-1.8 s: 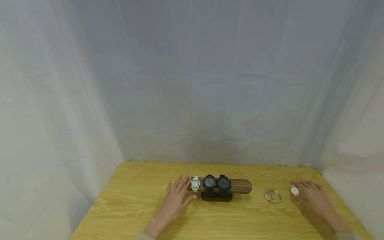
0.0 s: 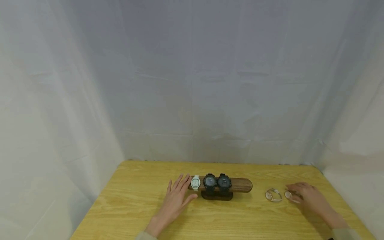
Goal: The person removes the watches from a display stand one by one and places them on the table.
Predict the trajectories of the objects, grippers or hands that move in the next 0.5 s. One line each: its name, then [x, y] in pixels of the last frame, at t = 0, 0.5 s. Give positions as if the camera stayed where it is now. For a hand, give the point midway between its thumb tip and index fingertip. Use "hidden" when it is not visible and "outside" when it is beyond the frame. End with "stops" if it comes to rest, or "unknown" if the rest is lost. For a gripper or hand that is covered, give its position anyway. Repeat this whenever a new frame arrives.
right hand: [278, 190] [277, 181]

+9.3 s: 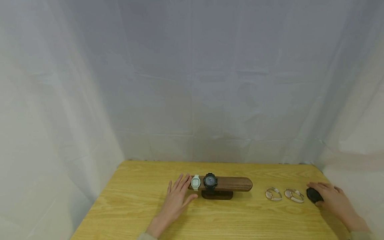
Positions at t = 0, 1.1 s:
right hand: [302, 192] [288, 180]

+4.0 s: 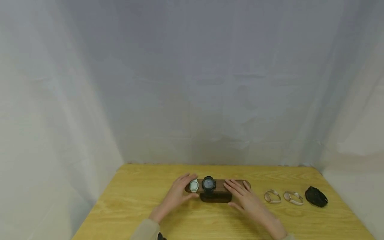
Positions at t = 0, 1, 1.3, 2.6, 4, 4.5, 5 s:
pale green digital watch: [194, 186] [194, 186] [194, 186] [168, 188] [169, 196] stops
left hand: [193, 183] [194, 183] [193, 183] [167, 185] [167, 194] stops

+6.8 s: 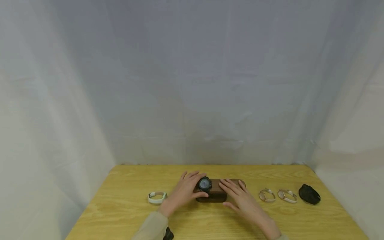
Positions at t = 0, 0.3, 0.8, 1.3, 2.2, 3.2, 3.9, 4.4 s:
black sports watch with gray dial: [205, 185] [205, 185] [202, 185] [196, 184] hidden [171, 182] [149, 181] [134, 185]

